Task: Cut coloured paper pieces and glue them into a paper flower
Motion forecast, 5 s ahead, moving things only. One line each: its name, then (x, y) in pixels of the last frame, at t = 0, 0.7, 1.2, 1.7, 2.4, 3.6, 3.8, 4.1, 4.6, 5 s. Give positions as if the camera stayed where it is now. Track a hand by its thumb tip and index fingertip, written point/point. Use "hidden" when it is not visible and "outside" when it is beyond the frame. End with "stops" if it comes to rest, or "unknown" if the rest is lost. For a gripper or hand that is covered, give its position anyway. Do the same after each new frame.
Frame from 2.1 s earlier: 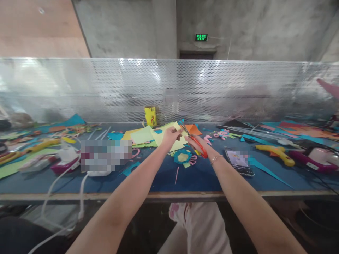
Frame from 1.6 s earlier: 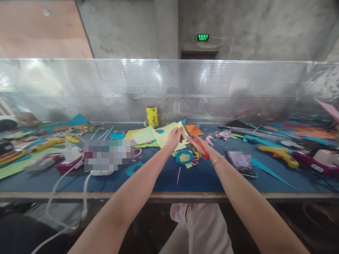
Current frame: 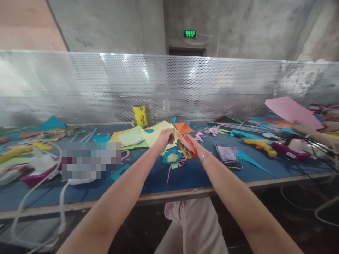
red and yellow handled scissors: (184, 143) (190, 136) (190, 136) (188, 136) (188, 137) hidden hidden (183, 142) stops
pale yellow paper strip: (175, 135) (177, 136) (178, 135) (177, 128) (176, 131) (162, 122) stops
left hand: (175, 129)/(174, 135) (175, 134)/(173, 133) (178, 134)/(173, 134) (181, 135)/(178, 137) (181, 138)/(180, 140) (168, 124)/(171, 129) (169, 125)/(171, 131) stops
right hand: (175, 133)/(179, 144) (184, 128)/(185, 135) (179, 133)/(183, 132) (181, 135)/(183, 135) (180, 135)/(184, 138) unknown

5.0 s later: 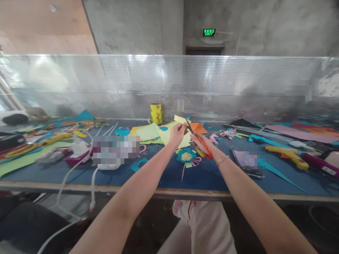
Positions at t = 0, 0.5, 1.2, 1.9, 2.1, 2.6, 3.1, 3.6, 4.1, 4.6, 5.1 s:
red and yellow handled scissors: (199, 142) (198, 141) (197, 141) (199, 142) (200, 142) (200, 142) (200, 142) (200, 142) (199, 142) (202, 142) (206, 146)
pale yellow paper strip: (180, 119) (179, 119) (180, 117) (181, 117) (183, 117) (183, 117) (183, 117) (183, 117) (183, 118) (174, 118) (188, 126)
left hand: (186, 123)/(186, 131) (186, 123)/(187, 130) (186, 123)/(184, 126) (181, 123)/(180, 125) (182, 124)/(182, 126) (182, 124)/(182, 125) (182, 125)/(183, 126) (183, 124)/(182, 126) (182, 124)/(182, 126) (177, 124)/(175, 125) (190, 133)/(188, 134)
right hand: (190, 136)/(194, 143) (190, 136)/(194, 143) (189, 137)/(194, 142) (192, 137)/(196, 145) (192, 136)/(195, 145) (192, 136)/(194, 144) (191, 136)/(194, 144) (191, 137)/(195, 144) (191, 137)/(195, 144) (195, 144)/(201, 145) (205, 144)/(206, 142)

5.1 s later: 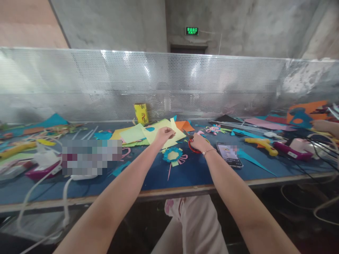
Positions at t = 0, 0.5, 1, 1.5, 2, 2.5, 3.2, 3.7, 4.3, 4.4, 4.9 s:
pale yellow paper strip: (173, 125) (176, 129) (180, 131) (181, 132) (184, 136) (184, 140) (185, 143) (185, 145) (182, 145) (181, 147) (182, 152)
blue and yellow paper flower: (173, 155) (173, 155) (173, 155) (173, 155) (173, 155) (173, 155) (173, 156) (174, 157) (165, 156) (163, 156) (160, 158)
left hand: (175, 132)/(173, 133) (178, 134)/(176, 134) (181, 137)/(178, 138) (182, 137)/(179, 138) (181, 141)/(180, 138) (173, 137)/(176, 135) (179, 147)/(181, 151) (182, 151)/(179, 153) (172, 152)/(167, 151) (169, 153)/(165, 152) (164, 145)/(162, 144)
right hand: (192, 142)/(193, 139) (193, 143)/(192, 141) (195, 141)/(196, 141) (184, 134)/(182, 130) (184, 134)/(185, 136) (185, 140)/(185, 140) (188, 142)/(187, 143) (188, 142)/(188, 144) (185, 144)/(185, 144) (183, 146)/(182, 144) (183, 150)/(182, 147)

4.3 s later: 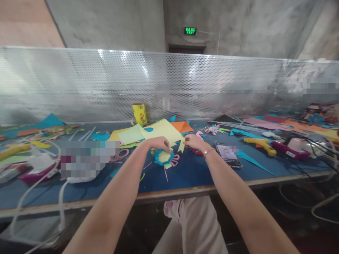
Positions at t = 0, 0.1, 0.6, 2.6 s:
red and yellow handled scissors: (195, 150) (195, 150) hidden (191, 143)
pale yellow paper strip: (182, 145) (180, 147) (181, 153) (180, 154)
large pale yellow paper sheet: (160, 131) (160, 131) (161, 130) (122, 129)
left hand: (171, 153)/(166, 152) (168, 154)/(164, 153) (163, 146)/(161, 144) unknown
right hand: (184, 144)/(184, 145) (182, 147)/(181, 145) (182, 151)/(181, 148) (192, 146)/(191, 145)

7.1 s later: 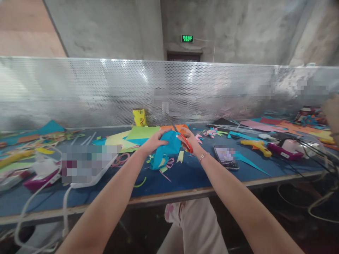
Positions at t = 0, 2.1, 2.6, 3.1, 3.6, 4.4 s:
red and yellow handled scissors: (183, 139) (191, 131) (187, 133) (186, 134) (177, 145) (175, 144)
notched blue paper piece: (167, 147) (168, 133) (164, 129) (155, 128) (139, 123) hidden
left hand: (169, 143)/(172, 129) (171, 140)/(174, 145) (173, 136)/(173, 141) (163, 132)/(165, 137) (151, 125)/(159, 132) unknown
right hand: (177, 136)/(180, 129) (185, 129)/(187, 127) (181, 132)/(185, 128) (180, 133)/(184, 129) (169, 143)/(172, 141) (170, 141)/(170, 142)

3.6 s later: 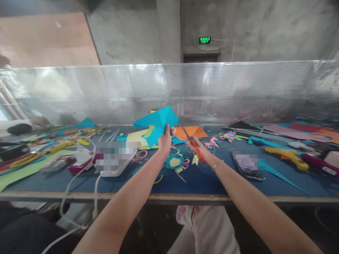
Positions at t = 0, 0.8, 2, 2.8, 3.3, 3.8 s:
notched blue paper piece: (158, 123) hidden (175, 123) (181, 129) stops
right hand: (186, 144)/(188, 142) (187, 142)/(186, 143) (188, 138)/(190, 144) (194, 134)/(191, 144) (195, 135)/(191, 145) (197, 132)/(190, 142)

